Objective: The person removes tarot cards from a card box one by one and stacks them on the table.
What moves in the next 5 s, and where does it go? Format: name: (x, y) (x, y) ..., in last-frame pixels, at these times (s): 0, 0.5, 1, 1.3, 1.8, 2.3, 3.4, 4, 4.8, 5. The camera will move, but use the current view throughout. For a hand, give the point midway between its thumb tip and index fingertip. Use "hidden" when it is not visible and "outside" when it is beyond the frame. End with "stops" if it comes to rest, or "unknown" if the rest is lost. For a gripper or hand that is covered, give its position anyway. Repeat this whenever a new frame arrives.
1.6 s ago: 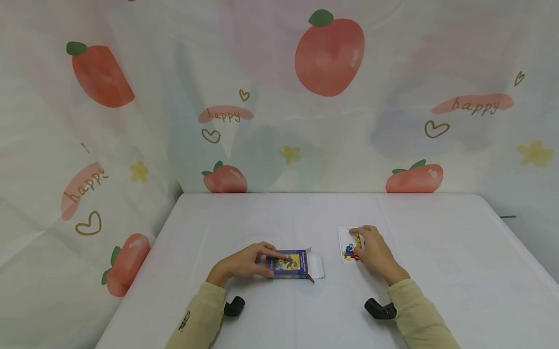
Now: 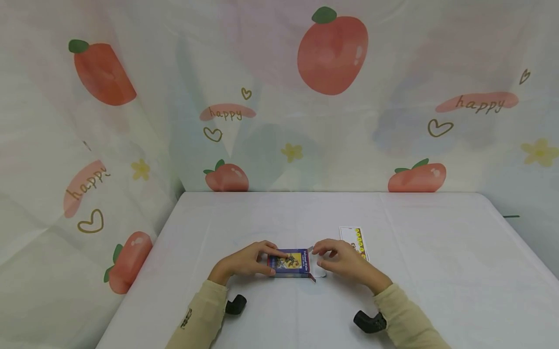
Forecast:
tarot card with yellow rainbow: hidden hidden hidden hidden hidden (314, 266) (318, 261) (322, 260) stops
right hand: (325, 258) (322, 262) (320, 263) (319, 265) (318, 267) (323, 268) (331, 262) (336, 260) (340, 254) (341, 252)

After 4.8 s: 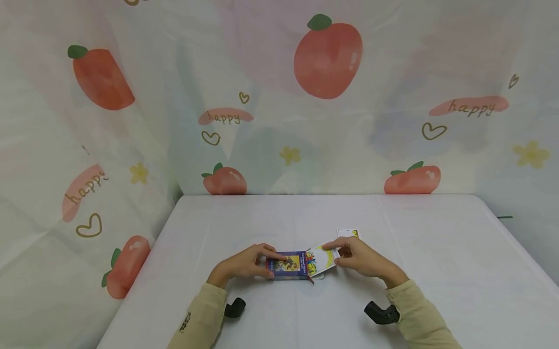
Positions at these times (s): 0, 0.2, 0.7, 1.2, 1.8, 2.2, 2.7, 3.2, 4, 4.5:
tarot card with yellow rainbow: (321, 260) (322, 260) (325, 257) (335, 248) (343, 237) (349, 234) (353, 230) (355, 235) (353, 242) (352, 244)
right hand: (338, 255) (339, 253) (344, 245) (351, 232) (357, 223) (360, 222) (365, 220) (370, 224) (366, 232) (366, 235)

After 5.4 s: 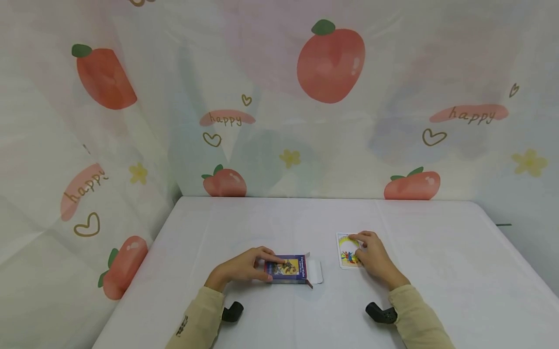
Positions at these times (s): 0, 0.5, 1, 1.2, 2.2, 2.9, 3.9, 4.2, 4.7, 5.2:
right hand: (362, 244) (363, 243) (364, 239) (361, 235) (323, 266) (314, 268) stops

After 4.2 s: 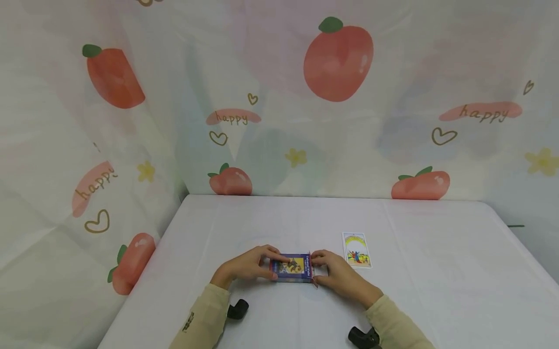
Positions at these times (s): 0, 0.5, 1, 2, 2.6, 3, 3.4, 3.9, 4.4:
tarot card with red-robed figure: hidden hidden (316, 269) (320, 267) (322, 267) (322, 267) (326, 264) (329, 261) (333, 255)
right hand: (320, 270) (320, 273) (321, 272) (330, 268) (334, 265) (337, 267) (344, 263) (348, 256) (354, 246)

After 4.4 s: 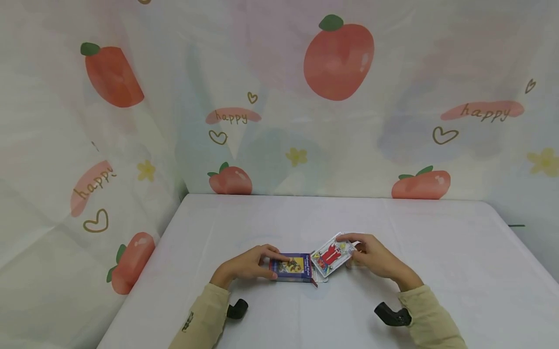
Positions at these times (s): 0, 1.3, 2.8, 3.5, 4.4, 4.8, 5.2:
tarot card with red-robed figure: (333, 255) (349, 246) (359, 242) (362, 244) (359, 246) stops
right hand: (354, 246) (360, 232) (369, 228) (372, 232) (370, 234) (370, 237) (369, 240)

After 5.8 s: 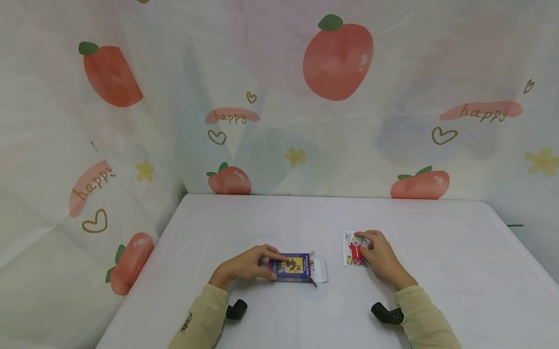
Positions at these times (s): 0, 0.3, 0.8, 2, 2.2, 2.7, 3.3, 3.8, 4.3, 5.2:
right hand: (367, 241) (367, 242) (368, 241) (355, 237) (343, 247) (325, 266) (321, 271) (319, 272) (320, 273) (326, 270)

